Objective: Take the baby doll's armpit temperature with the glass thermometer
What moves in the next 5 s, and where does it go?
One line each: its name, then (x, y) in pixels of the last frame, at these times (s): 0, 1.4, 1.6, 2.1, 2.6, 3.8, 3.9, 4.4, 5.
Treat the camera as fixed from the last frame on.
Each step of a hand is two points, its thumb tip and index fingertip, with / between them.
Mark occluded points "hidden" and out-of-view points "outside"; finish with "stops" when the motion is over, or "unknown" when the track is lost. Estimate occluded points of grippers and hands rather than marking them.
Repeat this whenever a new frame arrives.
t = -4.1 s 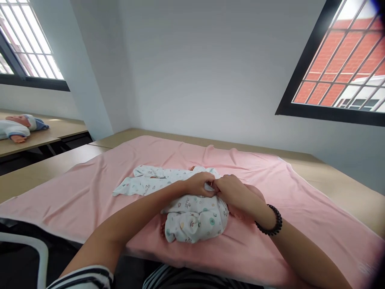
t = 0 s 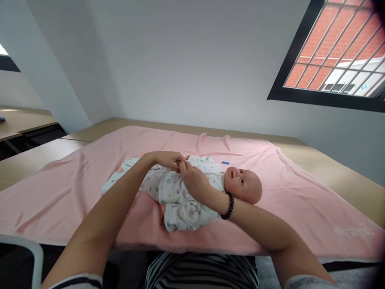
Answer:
glass thermometer with blue end: (224, 163) (224, 163) (224, 163) (224, 163) (224, 163) (232, 133) (227, 143) (215, 162) hidden
left hand: (179, 175)/(182, 176) (172, 184)/(175, 176) (172, 184)/(173, 176) (180, 167)/(176, 166) (180, 158)/(181, 156) (194, 162)/(194, 160) (194, 163)/(193, 161) (196, 160)/(195, 160) (196, 155)/(192, 160)
right hand: (179, 187)/(179, 175) (220, 182)/(215, 179) (220, 181)/(216, 178) (218, 161)/(217, 161) (220, 161)/(216, 158) (237, 135)/(240, 134) (230, 143)/(234, 143) (219, 166)/(219, 164) (212, 166)/(208, 167)

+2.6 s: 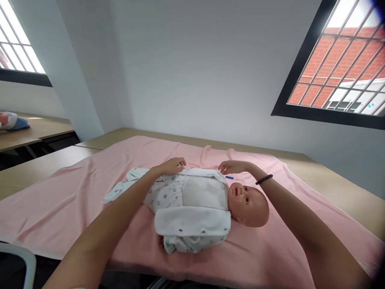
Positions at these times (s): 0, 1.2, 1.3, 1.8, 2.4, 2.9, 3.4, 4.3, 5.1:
glass thermometer with blue end: (229, 177) (237, 146) (232, 156) (219, 174) hidden hidden hidden hidden hidden
left hand: (184, 168)/(185, 166) (197, 173)/(198, 171) (198, 175)/(197, 172) (200, 171)/(198, 171) (200, 166)/(196, 171) (198, 164)/(193, 169) (198, 165)/(193, 170) (190, 172)/(192, 171) (179, 191)/(179, 187)
right hand: (224, 173)/(220, 170) (242, 148)/(245, 148) (235, 156)/(239, 156) (223, 179)/(223, 177) (216, 179)/(212, 179) (215, 180)/(208, 170) (217, 180)/(211, 179) (218, 178)/(216, 176) (217, 219)/(215, 204)

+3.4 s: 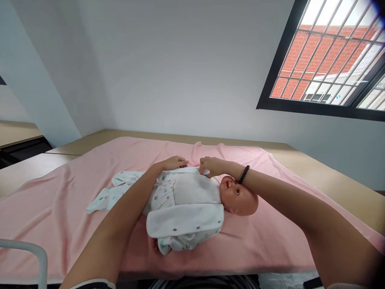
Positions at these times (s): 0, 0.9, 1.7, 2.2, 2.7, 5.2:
left hand: (189, 163)/(185, 169) (181, 171)/(184, 170) (171, 192)/(171, 188) unknown
right hand: (209, 177)/(204, 176) (209, 174)/(208, 173) (210, 215)/(208, 200) unknown

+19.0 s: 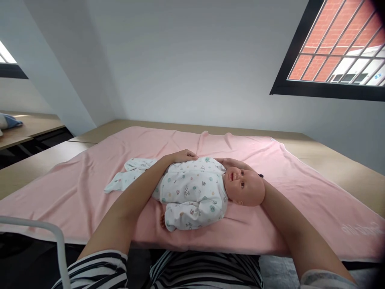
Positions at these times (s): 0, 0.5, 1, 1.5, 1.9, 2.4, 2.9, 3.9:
right hand: (224, 163)/(214, 164) (226, 160)/(214, 164) (227, 157)/(214, 164) (224, 160)/(213, 167) (224, 159)/(213, 166) (226, 153)/(212, 161) (225, 155)/(212, 160) (227, 158)/(214, 163)

